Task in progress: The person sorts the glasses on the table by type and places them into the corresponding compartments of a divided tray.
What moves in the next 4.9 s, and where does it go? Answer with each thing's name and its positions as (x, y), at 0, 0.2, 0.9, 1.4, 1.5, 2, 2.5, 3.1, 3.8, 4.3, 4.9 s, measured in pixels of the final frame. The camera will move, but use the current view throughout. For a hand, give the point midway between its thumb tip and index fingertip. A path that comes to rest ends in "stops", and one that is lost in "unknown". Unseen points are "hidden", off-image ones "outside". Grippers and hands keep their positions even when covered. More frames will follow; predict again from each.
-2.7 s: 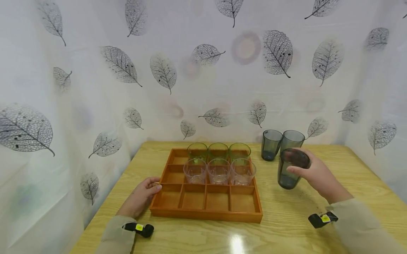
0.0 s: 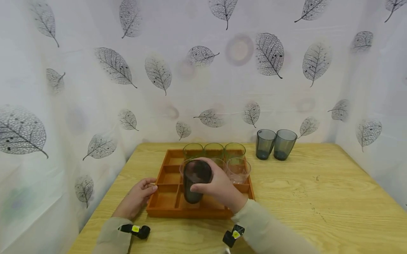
dark gray glass: (196, 181) (193, 183) (191, 188) (190, 190) stops
right hand: (191, 173) (188, 174) (186, 181) (184, 184) (183, 184) (184, 185) (184, 185) (199, 177) (239, 163) (272, 150) (296, 139)

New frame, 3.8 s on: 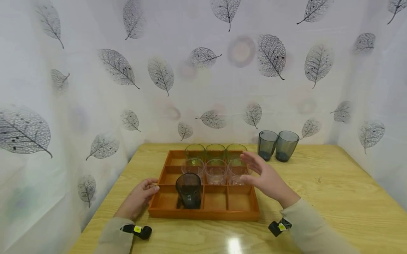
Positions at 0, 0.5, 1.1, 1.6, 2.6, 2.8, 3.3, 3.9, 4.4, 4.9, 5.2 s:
dark gray glass: (286, 146) (286, 146) (286, 146) (286, 146) (286, 145) (286, 145) (286, 146) (288, 152) (290, 160) (287, 163) (282, 165)
right hand: (241, 164) (274, 151) (298, 141) (302, 135) (290, 134) (290, 135) (290, 136) (289, 142) (290, 148) (285, 153) (280, 155)

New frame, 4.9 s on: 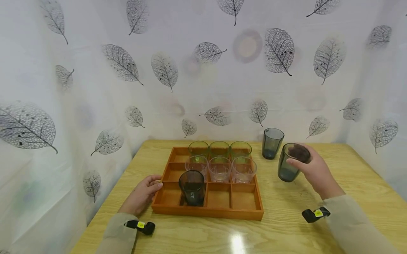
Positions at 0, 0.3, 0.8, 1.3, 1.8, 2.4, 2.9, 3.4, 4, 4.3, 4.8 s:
dark gray glass: (293, 162) (288, 165) (279, 170) (261, 176) (235, 184) (225, 187) (220, 189) stops
right hand: (291, 151) (286, 154) (277, 160) (259, 167) (232, 175) (221, 181) (217, 183) (215, 185) (229, 175) (241, 165) (267, 147)

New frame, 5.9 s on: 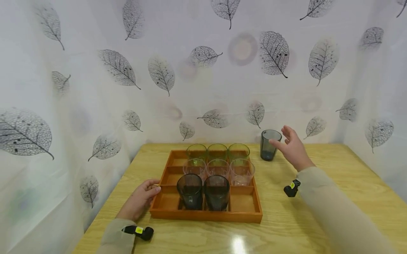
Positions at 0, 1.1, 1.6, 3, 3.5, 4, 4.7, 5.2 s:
dark gray glass: (270, 145) (268, 145) (269, 146) (272, 161) (272, 167) (271, 172) (253, 186) (246, 193)
right hand: (279, 132) (271, 133) (270, 136) (273, 150) (271, 155) (270, 160) (252, 176) (243, 185)

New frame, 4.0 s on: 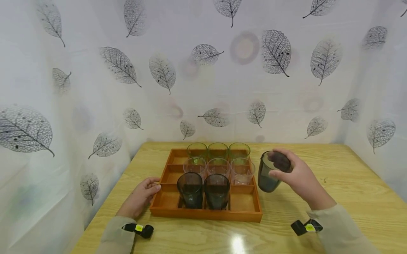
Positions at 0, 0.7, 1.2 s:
dark gray glass: (272, 171) (254, 184) (246, 191)
right hand: (271, 160) (252, 175) (243, 184)

